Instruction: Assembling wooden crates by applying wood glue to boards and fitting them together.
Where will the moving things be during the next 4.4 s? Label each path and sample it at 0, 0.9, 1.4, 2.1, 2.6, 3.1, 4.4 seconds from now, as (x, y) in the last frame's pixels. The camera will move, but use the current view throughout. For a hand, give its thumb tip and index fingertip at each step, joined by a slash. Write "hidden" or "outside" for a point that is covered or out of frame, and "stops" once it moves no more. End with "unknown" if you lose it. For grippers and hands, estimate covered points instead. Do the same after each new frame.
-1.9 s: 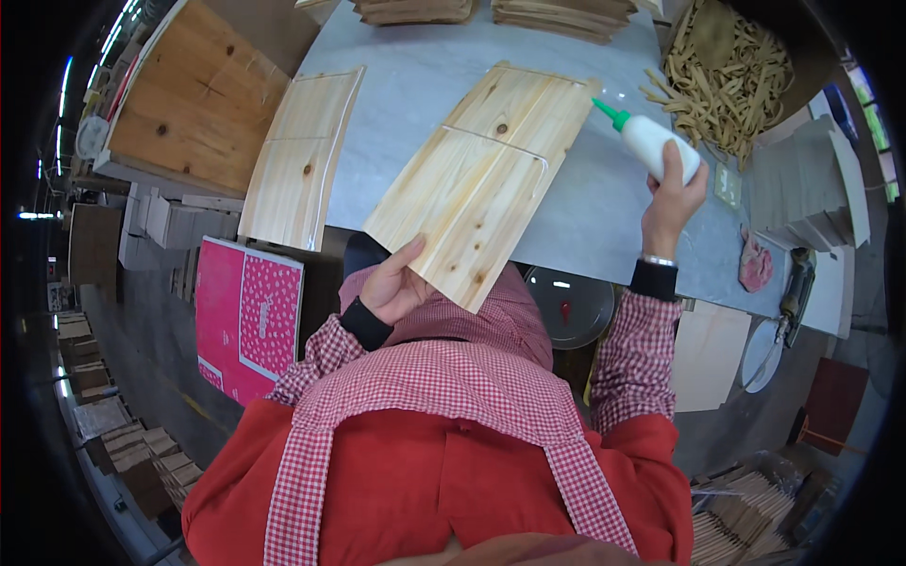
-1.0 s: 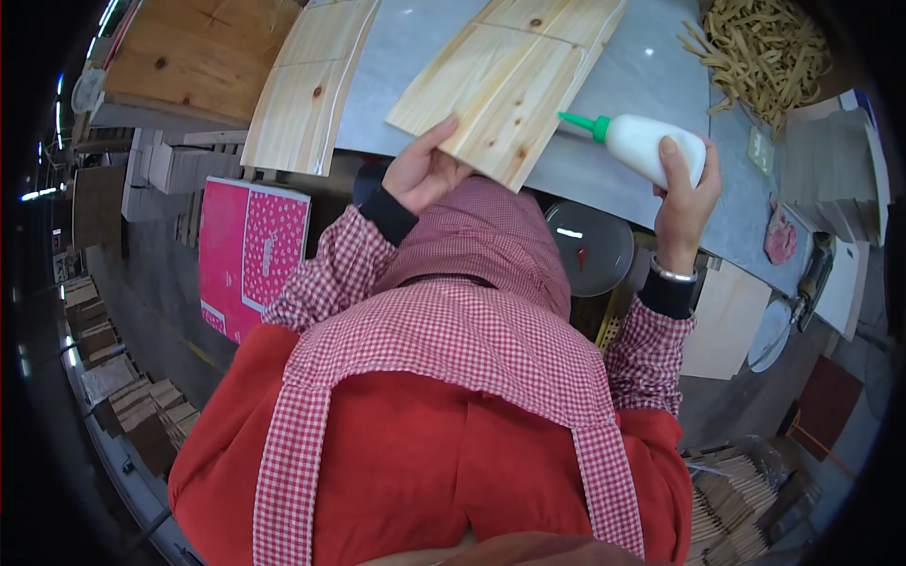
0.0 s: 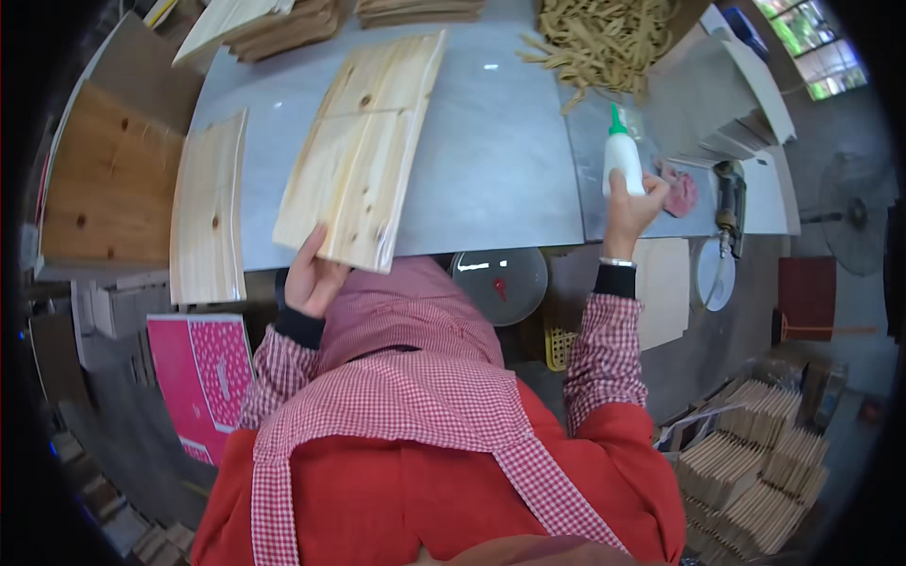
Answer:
grooved pine panel with several knots: (361, 149) (298, 173) (219, 220) (224, 262) (271, 186) (306, 170) (297, 150)
grooved pine panel with corner knot: hidden outside outside (400, 183) (398, 180) (411, 184) (406, 183)
left hand: (318, 228)/(334, 209) (279, 287)/(301, 257) (235, 344)/(241, 305) (234, 355)/(225, 311) (305, 278)/(287, 251) (326, 279)/(316, 255) (311, 278)/(302, 261)
right hand: (616, 168)/(636, 173) (507, 5)/outside outside (452, 262)/(417, 228) (419, 281)/(389, 235) (411, 281)/(385, 240) (742, 88)/(749, 92)

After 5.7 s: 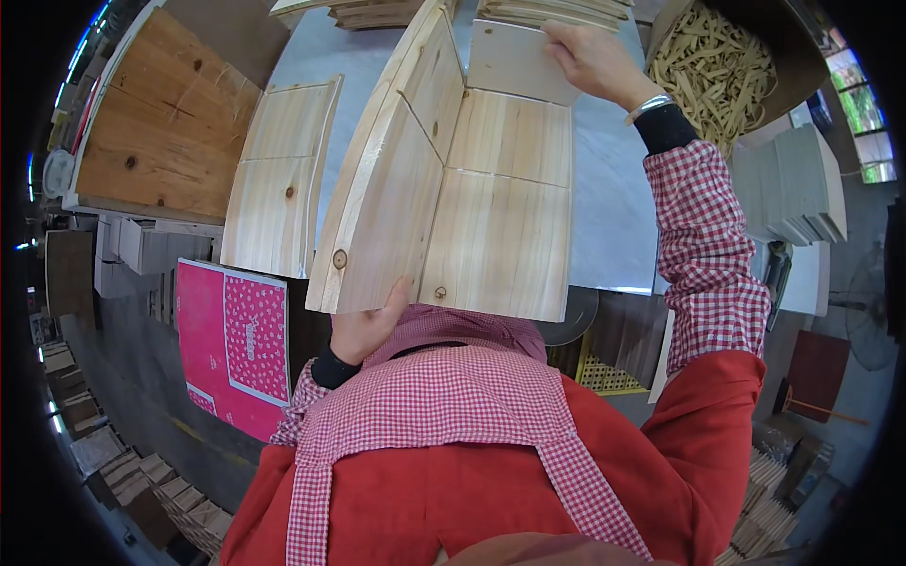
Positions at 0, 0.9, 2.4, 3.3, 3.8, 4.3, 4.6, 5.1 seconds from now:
grooved pine panel with several knots: (394, 163) (395, 160) (424, 168) (408, 189) stops
thin pinkish plywood square: hidden hidden hidden (673, 347) (657, 270) (521, 143) (520, 144) (514, 143)
left hand: (402, 286)/(393, 262) (400, 291)/(390, 267) (411, 303)/(403, 274) (636, 367)/(630, 363) (583, 343)/(593, 331) (358, 350)/(378, 335) (329, 309)/(348, 295) (311, 240)/(331, 216)
right hand: (552, 45)/(550, 37) (542, 39)/(552, 35) (524, 51)/(542, 35) (693, 346)/(708, 349) (699, 295)/(715, 279) (581, 144)/(603, 126) (578, 143)/(599, 129) (564, 141)/(588, 125)

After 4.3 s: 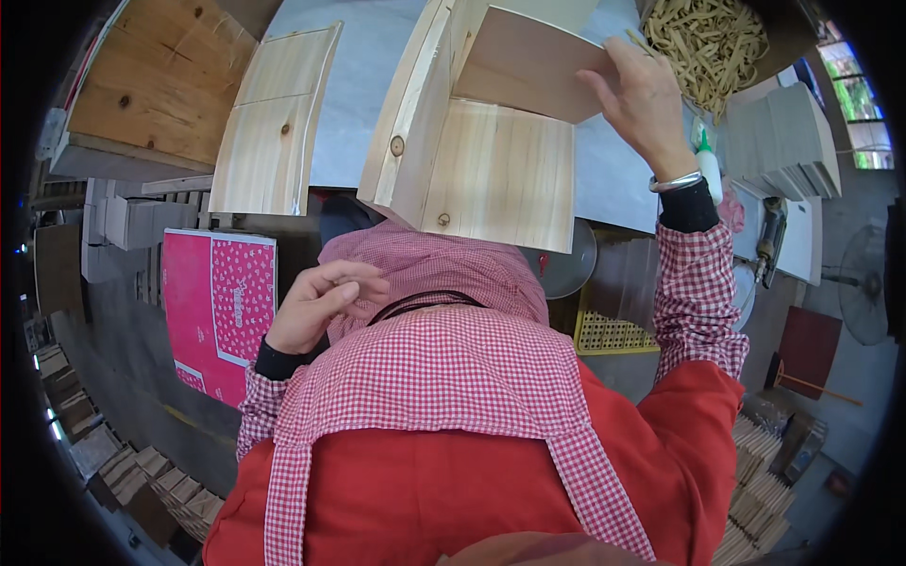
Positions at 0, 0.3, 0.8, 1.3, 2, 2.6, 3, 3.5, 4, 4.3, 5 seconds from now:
grooved pine panel with several knots: (418, 99) (418, 99) (418, 99) (426, 86) (421, 87) (421, 93) (420, 85) (423, 78) (423, 78) (423, 78) (387, 88)
thin pinkish plywood square: (531, 65) (529, 66) (523, 67) (513, 68) (508, 71) (512, 70) (500, 61) (501, 63) (529, 72) stops
grooved pine panel with cross brace: outside outside outside outside outside outside outside outside hidden hidden (683, 152)
left hand: (355, 284)/(377, 270) (325, 238)/(346, 225) (311, 155)/(333, 137) (446, 47)/(441, 29) (434, 71)/(438, 33) (427, 64)/(438, 32) (427, 62)/(438, 30) outside unknown
right hand: (587, 73)/(608, 58) (584, 72)/(604, 60) (570, 71)/(593, 56) (557, 67)/(582, 55) (552, 67)/(575, 55) (540, 59)/(562, 44) (515, 59)/(539, 45) (519, 67)/(542, 49) (479, 16)/outside outside (631, 238)/(651, 218)

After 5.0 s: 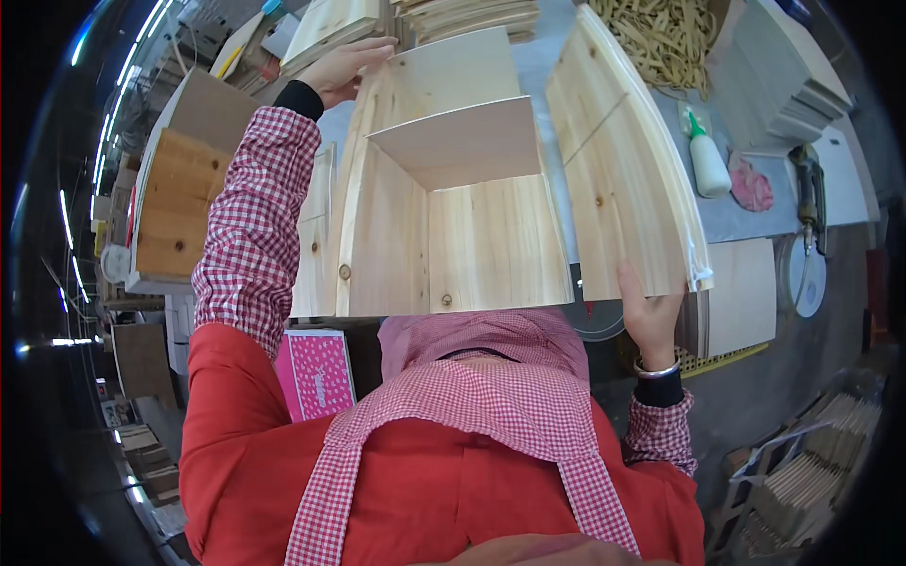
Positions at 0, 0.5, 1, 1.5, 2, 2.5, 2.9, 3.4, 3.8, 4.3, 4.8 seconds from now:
grooved pine panel with several knots: (382, 191) (380, 202) (388, 195) (396, 190) (409, 192) (409, 192) (409, 192) (409, 192) (405, 188) (397, 188) (398, 278)
grooved pine panel with cross brace: (623, 163) (594, 160) (564, 160) (554, 152) (506, 183) (401, 304) (401, 304) (401, 304) (401, 304) (401, 304) hidden
framed pine panel with dark knot: (314, 226) (314, 226) (314, 226) (314, 226) (314, 226) (296, 247) (304, 47) (428, 11) (475, 71) (467, 127) (457, 139)
left hand: (388, 48)/(395, 48) (396, 56)/(404, 59) (402, 58)/(408, 60) (405, 52)/(411, 49) (284, 266)/(288, 260) (296, 284)/(300, 268) (274, 235)/(229, 182) (411, 264)/(354, 205) (383, 280)/(341, 222) (401, 288)/(371, 241) (365, 274)/(344, 236)
right hand: (622, 268)/(641, 238) (594, 281)/(602, 260) (570, 294)/(575, 281) (571, 287)/(576, 274) (648, 297)/(650, 262) (724, 263)/(738, 217) (401, 389)/(295, 385) (559, 161)/(461, 101) (550, 197)/(465, 157) (535, 241)/(471, 202) (501, 223)/(451, 194)

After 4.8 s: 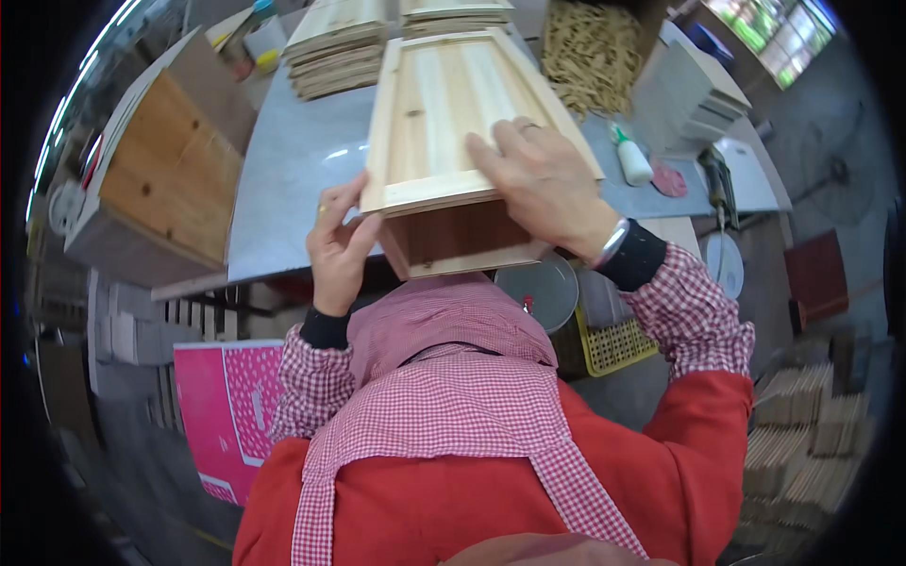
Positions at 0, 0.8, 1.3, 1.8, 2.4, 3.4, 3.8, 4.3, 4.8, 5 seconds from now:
grooved pine panel with several knots: (389, 243) (385, 250) (397, 261) hidden hidden (389, 244) stops
tan rubber band: hidden hidden hidden hidden (606, 61) (462, 181) (473, 276) (470, 169) (465, 166) (458, 125)
left hand: (376, 220)/(366, 177) (365, 225)/(356, 181) (375, 241)/(366, 196) (350, 244)/(346, 195) (303, 237)/(281, 193) (314, 232)/(289, 234) (370, 301)/(373, 279) (379, 284)/(380, 275) (589, 200)/(601, 181) (594, 211)/(598, 198)
right hand: (515, 169)/(483, 140) (507, 189)/(498, 155) (587, 221)/(589, 176) (587, 162)/(585, 139) (596, 58)/(600, 62) (657, 175)/(667, 184) (582, 253)/(586, 255) (569, 196)/(572, 185) (583, 147)/(581, 144) (559, 79)/(560, 80)

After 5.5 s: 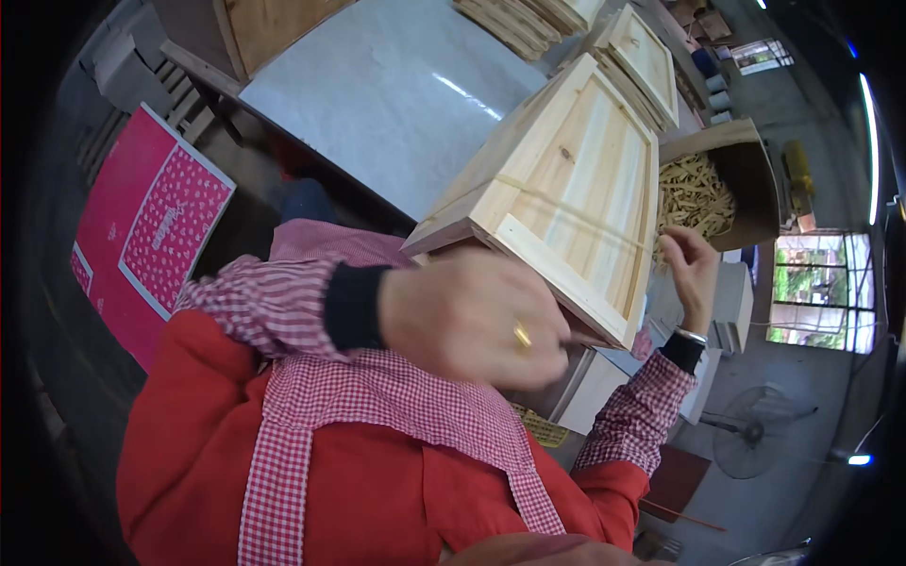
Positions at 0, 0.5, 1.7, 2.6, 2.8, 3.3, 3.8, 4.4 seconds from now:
grooved pine panel with several knots: (481, 170) (486, 126) hidden hidden (451, 244) stops
framed pine panel with dark knot: (583, 191) (583, 182) (563, 181) (600, 208) stops
tan rubber band: (573, 212) (582, 145) (602, 182) stops
tan rubber band: hidden hidden (663, 215) (517, 326) (470, 354) (483, 287) (536, 209) (512, 239)
left hand: (534, 360)/(542, 350) (492, 253)/(516, 211) (410, 235)/(433, 172) (542, 388)/(536, 357) (440, 421)/(434, 381) (370, 232)/(374, 212) (354, 227)/(387, 214) (484, 77)/(476, 81)
right hand: (656, 240)/(657, 231) (611, 143)/(615, 139) (661, 211)/(661, 215) (557, 379)/(583, 382) (521, 402)/(550, 394) (600, 362)/(600, 367) (537, 330)/(543, 336) (658, 258)/(650, 248)

